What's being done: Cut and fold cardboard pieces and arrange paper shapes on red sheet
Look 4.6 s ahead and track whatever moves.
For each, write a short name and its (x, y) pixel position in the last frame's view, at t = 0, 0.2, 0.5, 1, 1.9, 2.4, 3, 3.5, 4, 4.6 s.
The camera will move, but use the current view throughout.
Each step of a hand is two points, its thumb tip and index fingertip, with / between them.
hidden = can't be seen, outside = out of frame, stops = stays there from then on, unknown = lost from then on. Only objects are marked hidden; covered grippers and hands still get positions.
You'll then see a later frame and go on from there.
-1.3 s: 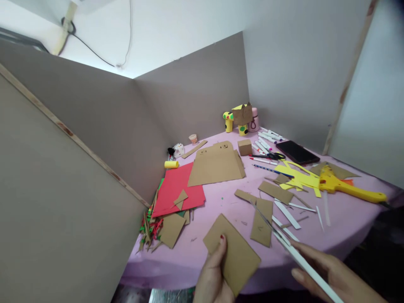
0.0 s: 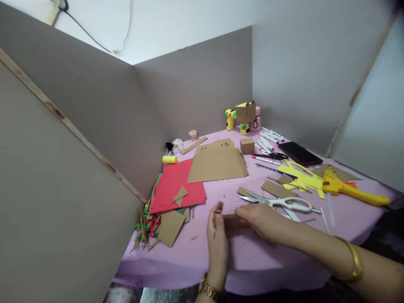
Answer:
brown rectangular cardboard piece: (232, 221) (233, 219) (232, 220) (233, 218) (236, 219) (232, 217) (231, 216) (248, 231) (262, 245) (273, 268)
left hand: (217, 213)/(221, 209) (223, 210)/(226, 221) (223, 210)/(225, 221) (221, 210)/(224, 221) (220, 210)/(223, 220) (233, 215)/(224, 217) (232, 216)/(222, 218) (243, 220)/(224, 208) (260, 246)/(243, 224) (266, 265)/(248, 236)
right hand: (242, 217)/(242, 222) (242, 218)/(239, 221) (245, 220)/(232, 209) (245, 216)/(244, 222) (248, 222)/(240, 216) (247, 218)/(242, 221) (245, 220)/(241, 219) (259, 227)/(260, 228) (281, 243)/(277, 241) (311, 270)/(309, 278)

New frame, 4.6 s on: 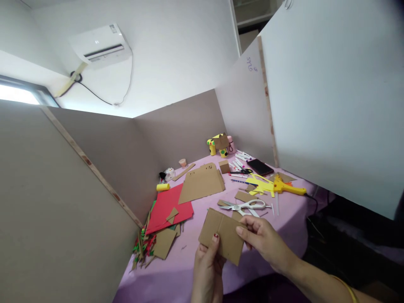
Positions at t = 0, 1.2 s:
brown rectangular cardboard piece: (222, 236) (203, 250)
left hand: (218, 234)/(214, 225) (199, 238)/(192, 229)
right hand: (235, 227)/(240, 236) (243, 243)/(232, 222)

